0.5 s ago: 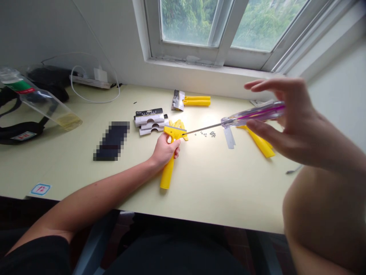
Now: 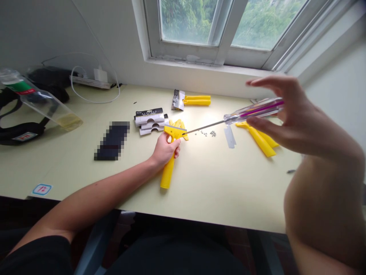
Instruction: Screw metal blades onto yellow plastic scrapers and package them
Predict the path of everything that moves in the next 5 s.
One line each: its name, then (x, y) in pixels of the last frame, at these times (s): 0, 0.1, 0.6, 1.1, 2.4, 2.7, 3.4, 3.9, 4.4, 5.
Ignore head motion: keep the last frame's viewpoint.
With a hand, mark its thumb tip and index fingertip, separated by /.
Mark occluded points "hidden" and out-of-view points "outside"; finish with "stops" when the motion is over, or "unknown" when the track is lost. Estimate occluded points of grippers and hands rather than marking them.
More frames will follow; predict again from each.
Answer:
yellow plastic scraper with metal blade: (170, 156) (171, 157) (172, 157) (171, 156) (172, 154) (173, 156) (175, 158) (180, 155) (179, 143) (177, 142)
screwdriver with clear and purple handle: (234, 118) (236, 118) (238, 119) (238, 118) (221, 144) (204, 152) stops
left hand: (184, 140)/(179, 133) (184, 140)/(179, 133) (184, 140)/(179, 133) (185, 141)/(178, 132) (184, 137)/(177, 131) (187, 140)/(181, 134) (184, 139)/(182, 137) (189, 140)/(192, 134) stops
right hand: (249, 115)/(251, 90) (249, 114)/(251, 93) (251, 115)/(249, 104) (248, 117)/(250, 105) (238, 143)/(232, 137) (218, 160)/(213, 151) (199, 133)/(197, 135) (208, 125)/(207, 126) (200, 143)/(201, 147) (195, 140)/(195, 127)

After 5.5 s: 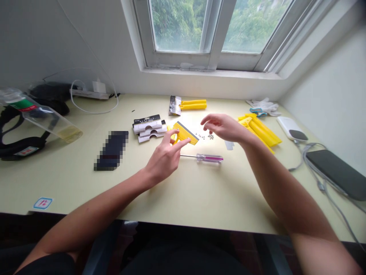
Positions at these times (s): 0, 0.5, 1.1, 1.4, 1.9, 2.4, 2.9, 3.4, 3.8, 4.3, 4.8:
yellow plastic scraper with metal blade: (177, 145) (178, 147) (175, 156) (175, 157) (176, 163) (177, 165) (177, 167) (170, 155) (169, 154) (172, 158) (172, 159)
screwdriver with clear and purple handle: (201, 157) (201, 157) (201, 157) (201, 157) (201, 157) (201, 157) (201, 157) (200, 158) (219, 147) (252, 110) (241, 111)
small metal screw: hidden hidden (209, 133) (195, 134) (189, 138) (186, 136) (182, 134) (178, 133) (177, 130) (181, 135) (181, 136)
left hand: (179, 149)/(192, 141) (182, 150)/(193, 141) (184, 145)/(185, 134) (183, 146)/(184, 134) (187, 150)/(189, 140) (190, 156)/(188, 145) (191, 155)/(189, 147) (182, 142)/(179, 134) (179, 140)/(176, 132) (184, 146)/(181, 139) (185, 146)/(182, 139)
right hand: (207, 129)/(203, 127) (212, 134)/(209, 135) (211, 134)/(210, 135) (197, 135)/(198, 134) (190, 138)/(191, 137) (191, 144)/(198, 135) (192, 145)/(193, 140) (213, 165)/(213, 157) (235, 143)/(233, 137) (309, 76)/(283, 84) (283, 86)/(269, 90)

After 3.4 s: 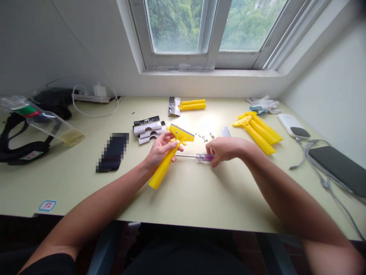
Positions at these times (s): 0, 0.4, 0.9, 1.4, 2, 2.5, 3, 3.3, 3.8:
screwdriver with clear and purple handle: (200, 157) (218, 146) (248, 108) (238, 109) (234, 109) (224, 128) (233, 111) (235, 111) (229, 114)
right hand: (212, 164)/(213, 156) (233, 141)/(231, 135) (301, 73)/(277, 81) (276, 83)/(264, 87) (256, 80)/(260, 93) (232, 137)/(241, 103) (248, 102)/(257, 75) (263, 101)/(270, 67) (247, 106)/(253, 86)

